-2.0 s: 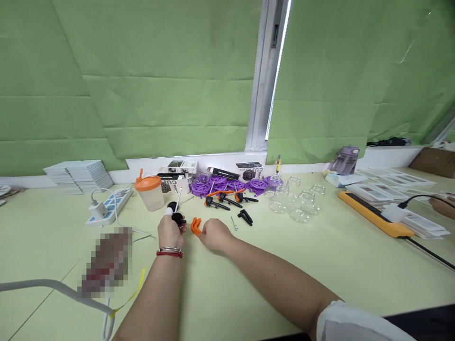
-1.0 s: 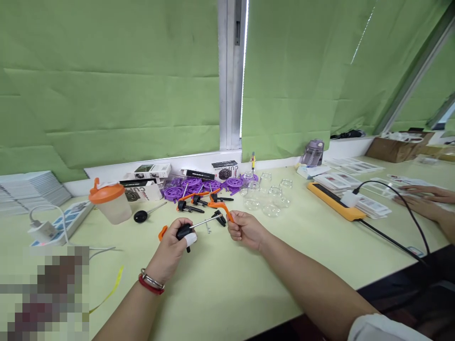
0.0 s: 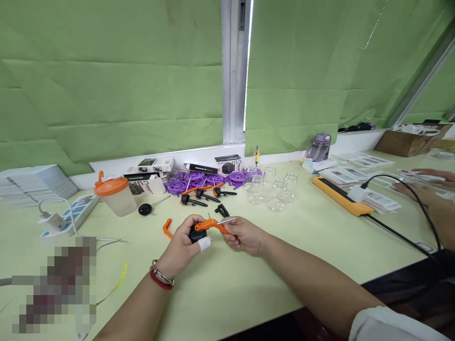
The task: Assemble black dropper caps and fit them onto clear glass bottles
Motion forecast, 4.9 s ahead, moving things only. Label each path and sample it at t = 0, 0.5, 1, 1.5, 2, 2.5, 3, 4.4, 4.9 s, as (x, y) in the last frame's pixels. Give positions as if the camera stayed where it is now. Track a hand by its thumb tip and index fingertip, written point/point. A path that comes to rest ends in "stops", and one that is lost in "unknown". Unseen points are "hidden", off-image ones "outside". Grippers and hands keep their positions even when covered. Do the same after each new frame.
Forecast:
black round cap with metal rod: (197, 234) (201, 241) (168, 219) (168, 219) (180, 223) (195, 232) (191, 229) (192, 233) (187, 226)
orange plastic lever: (211, 224) (209, 231) (176, 207) (173, 210) (186, 214) (202, 224) (197, 221) hidden (191, 217)
small metal spring: (210, 216) (210, 216) (210, 216) (199, 210) (188, 204) (192, 216) hidden hidden hidden
left hand: (211, 239)/(206, 224) (200, 226)/(210, 224) (164, 211)/(166, 207) (164, 210)/(170, 207) (175, 212)/(184, 208) (192, 221)/(201, 219) (187, 218)/(195, 214) (197, 221)/(200, 224) (198, 225)/(195, 222)
right hand: (221, 225)/(223, 230) (217, 231)/(221, 236) (217, 228)/(212, 229) (188, 244)/(190, 246) (193, 203)/(190, 204) (191, 210)/(192, 209) (189, 235)/(183, 226) (196, 227)/(198, 228) (226, 210)/(229, 210)

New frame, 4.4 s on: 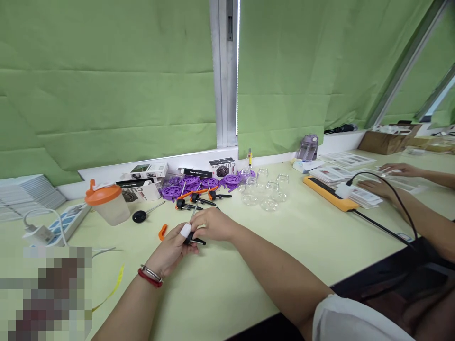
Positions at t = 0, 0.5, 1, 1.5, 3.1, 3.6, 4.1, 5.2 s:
black round cap with metal rod: (189, 238) (183, 231) (177, 229) (182, 230) hidden (182, 227) (185, 218) (195, 216)
orange plastic lever: hidden (187, 221) (184, 219) (186, 218) hidden (187, 214) (183, 212) (192, 210)
black plastic nozzle tube: (216, 216) (216, 216) (207, 223) (204, 235) (207, 234) (199, 236) (200, 238) (206, 245)
left hand: (193, 225)/(197, 228) (195, 229)/(191, 226) (192, 232)/(186, 222) (196, 236)/(190, 222) unknown
right hand: (193, 231)/(194, 232) (222, 213)/(225, 212) (210, 226)/(211, 226) (211, 236)/(211, 240) (212, 235)/(209, 238) (204, 242)/(202, 242) (199, 245)/(199, 246) (203, 242)/(204, 252)

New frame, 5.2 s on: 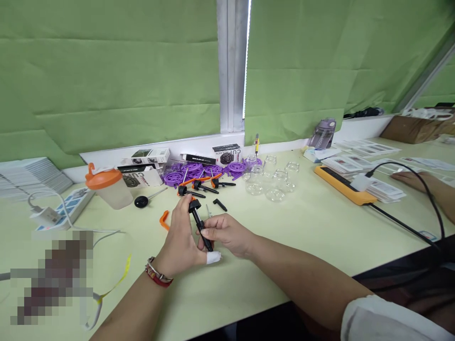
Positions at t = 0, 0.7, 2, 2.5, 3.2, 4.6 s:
black round cap with metal rod: (194, 206) (196, 211) (197, 241) (198, 242) stops
orange plastic lever: (191, 199) (195, 203) (180, 255) stops
left hand: (211, 249)/(191, 195) (214, 251)/(195, 196) (195, 226)/(202, 221) (199, 227)/(206, 225) (199, 228)/(207, 226) (200, 230)/(208, 230)
right hand: (201, 233)/(202, 242) (201, 234)/(203, 240) (214, 217)/(212, 221) (217, 221)/(214, 220) (217, 220)/(212, 222) (199, 240)/(199, 235)

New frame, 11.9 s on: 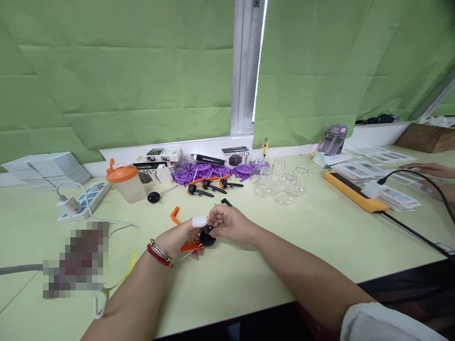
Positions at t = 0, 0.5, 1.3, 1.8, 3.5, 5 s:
black round cap with metal rod: (207, 237) (207, 214) (216, 209) (213, 202) (176, 195) (175, 191)
orange plastic lever: (191, 246) (201, 236) (205, 211) (207, 199) (181, 186) (180, 184)
black plastic nozzle tube: hidden hidden (214, 239) (226, 215) (192, 198) (191, 197)
left hand: (208, 217)/(213, 233) (202, 213)/(212, 206) (226, 236)/(215, 200) (215, 222)/(206, 197) (176, 191)/(171, 188) (152, 199)/(148, 190)
right hand: (211, 238)/(210, 223) (212, 214)/(211, 235) (206, 229)/(220, 227) (225, 220)/(219, 218) (221, 213)/(220, 217) (224, 210)/(221, 211)

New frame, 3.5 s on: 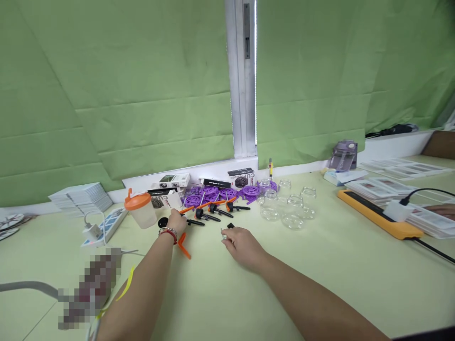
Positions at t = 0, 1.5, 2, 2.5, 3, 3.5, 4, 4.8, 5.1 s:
black round cap with metal rod: (163, 223) (159, 220) (159, 227) (163, 239) (197, 247) (197, 249) (192, 245) (202, 255) (190, 251)
orange plastic lever: (182, 245) (182, 245) (182, 245) (219, 226) (230, 226) (230, 224) (229, 228) (216, 245) (206, 238)
left hand: (185, 215)/(181, 212) (163, 224)/(160, 215) (162, 224)/(159, 221) (177, 227)/(171, 219) (214, 242)/(209, 234) (212, 244)/(208, 234) (208, 241)/(203, 231) (219, 248)/(216, 235) (194, 231)/(201, 230)
right hand: (226, 240)/(225, 244) (230, 236)/(227, 236) (183, 275)/(180, 265) (231, 229)/(233, 226) (236, 231)/(234, 231) (238, 230)/(235, 229) (238, 232)/(236, 228) (227, 249)/(225, 242) (226, 246)/(223, 240)

